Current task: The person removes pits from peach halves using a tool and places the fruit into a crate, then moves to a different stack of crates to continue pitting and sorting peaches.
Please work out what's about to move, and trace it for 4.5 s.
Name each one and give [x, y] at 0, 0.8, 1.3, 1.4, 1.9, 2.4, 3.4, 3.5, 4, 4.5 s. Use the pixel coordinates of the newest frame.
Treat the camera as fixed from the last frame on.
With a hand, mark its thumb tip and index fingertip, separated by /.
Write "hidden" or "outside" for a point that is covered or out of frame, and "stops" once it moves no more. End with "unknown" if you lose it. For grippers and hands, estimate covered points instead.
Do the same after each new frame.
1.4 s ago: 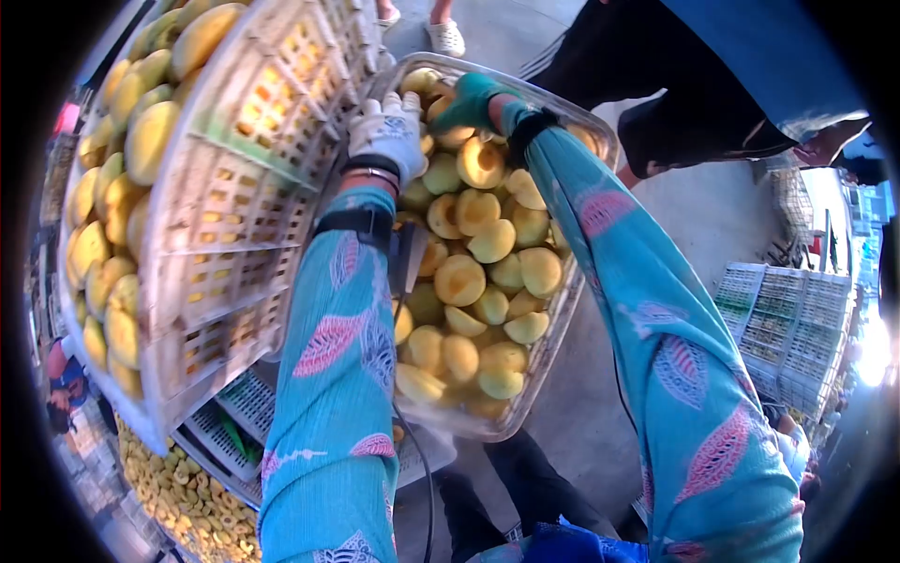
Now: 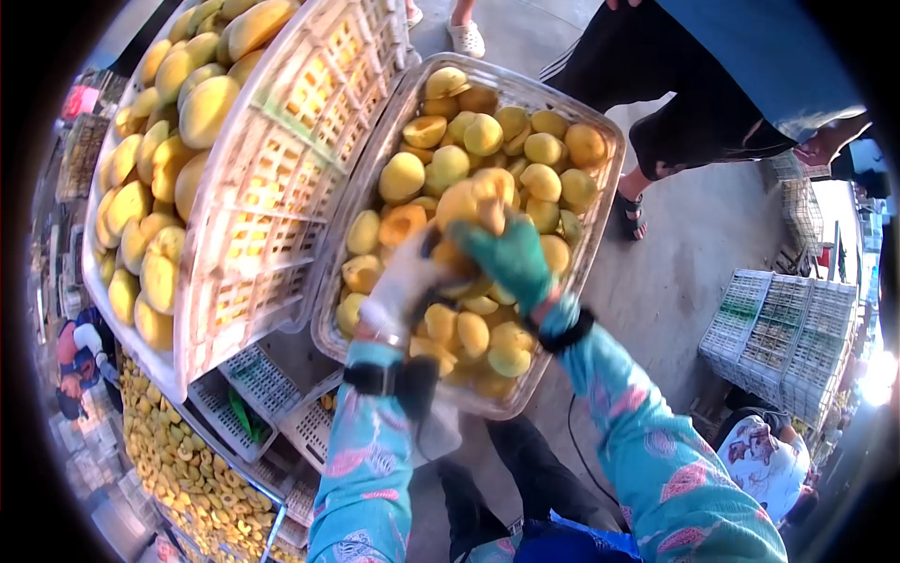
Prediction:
metal pitting tool: [495, 214] [583, 228] [506, 294] [461, 261] [480, 198] [163, 111] [91, 461] [111, 455] hidden [325, 394]
yellow peach half: [471, 200] [546, 184] [396, 440] [396, 440] hidden hidden hidden hidden hidden hidden
handful of peach halves: hidden hidden hidden hidden hidden [169, 478] [162, 510] [244, 509] hidden hidden
yellow peach half: hidden hidden hidden hidden hidden hidden [93, 474] [164, 541] hidden hidden
left hand: [464, 271]/[459, 233] [531, 239]/[528, 217] [334, 449]/[317, 433] [365, 434]/[341, 416] [437, 378]/[417, 338] [127, 450]/[128, 386] [132, 491]/[123, 452] [219, 504]/[209, 483] [125, 429]/[108, 415] [84, 240]/[84, 210]
right hand: [458, 232]/[459, 217] [569, 173]/[562, 174] [481, 302]/[495, 273] [448, 286]/[456, 248] [464, 210]/[477, 197] [162, 152]/[186, 96] [90, 468]/[58, 400] [103, 451]/[85, 403] unknown

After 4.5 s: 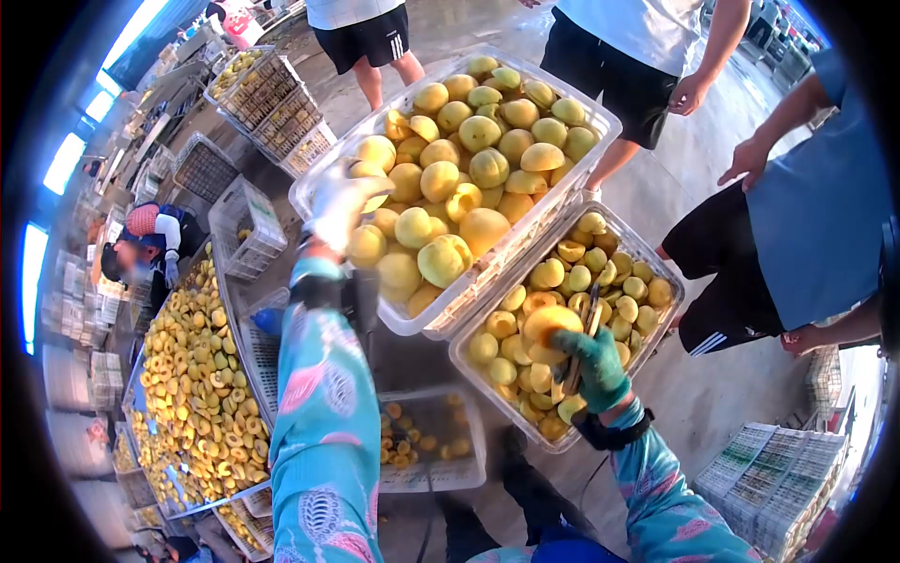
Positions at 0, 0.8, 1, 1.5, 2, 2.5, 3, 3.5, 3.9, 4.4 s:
metal pitting tool: [584, 338] [452, 238] [456, 246] [468, 250] [364, 388] [363, 365] [362, 342] [631, 300] [561, 393] [493, 420]
yellow peach half: [367, 183] [322, 398] hidden hidden hidden hidden hidden hidden hidden hidden
orange-yellow peach half: [484, 231] [440, 267] [441, 264] [440, 241] [356, 428] hidden hidden hidden hidden hidden
yellow peach half: hidden hidden hidden hidden hidden [367, 157] [327, 363] hidden hidden hidden
orange-yellow peach half: [658, 293] [658, 293] [658, 293] [658, 293] [658, 293] [658, 293] [658, 293] [650, 296] [516, 388] [487, 405]
left hand: [391, 191]/[382, 168] [346, 412]/[320, 384] [379, 364]/[352, 336] [446, 270]/[424, 234] [352, 441]/[313, 410] [434, 533]/[417, 526] [423, 509]/[411, 502] [437, 502]/[433, 499] [420, 492]/[419, 495] [413, 481]/[421, 480]
right hand: [558, 328]/[545, 321] [436, 269]/[444, 260] [435, 263]/[446, 258] [440, 239]/[441, 244] [349, 398]/[357, 359] [352, 160]/[372, 131] [349, 363]/[354, 336] [617, 308]/[628, 293] [550, 379]/[561, 361] [480, 427]/[487, 414]

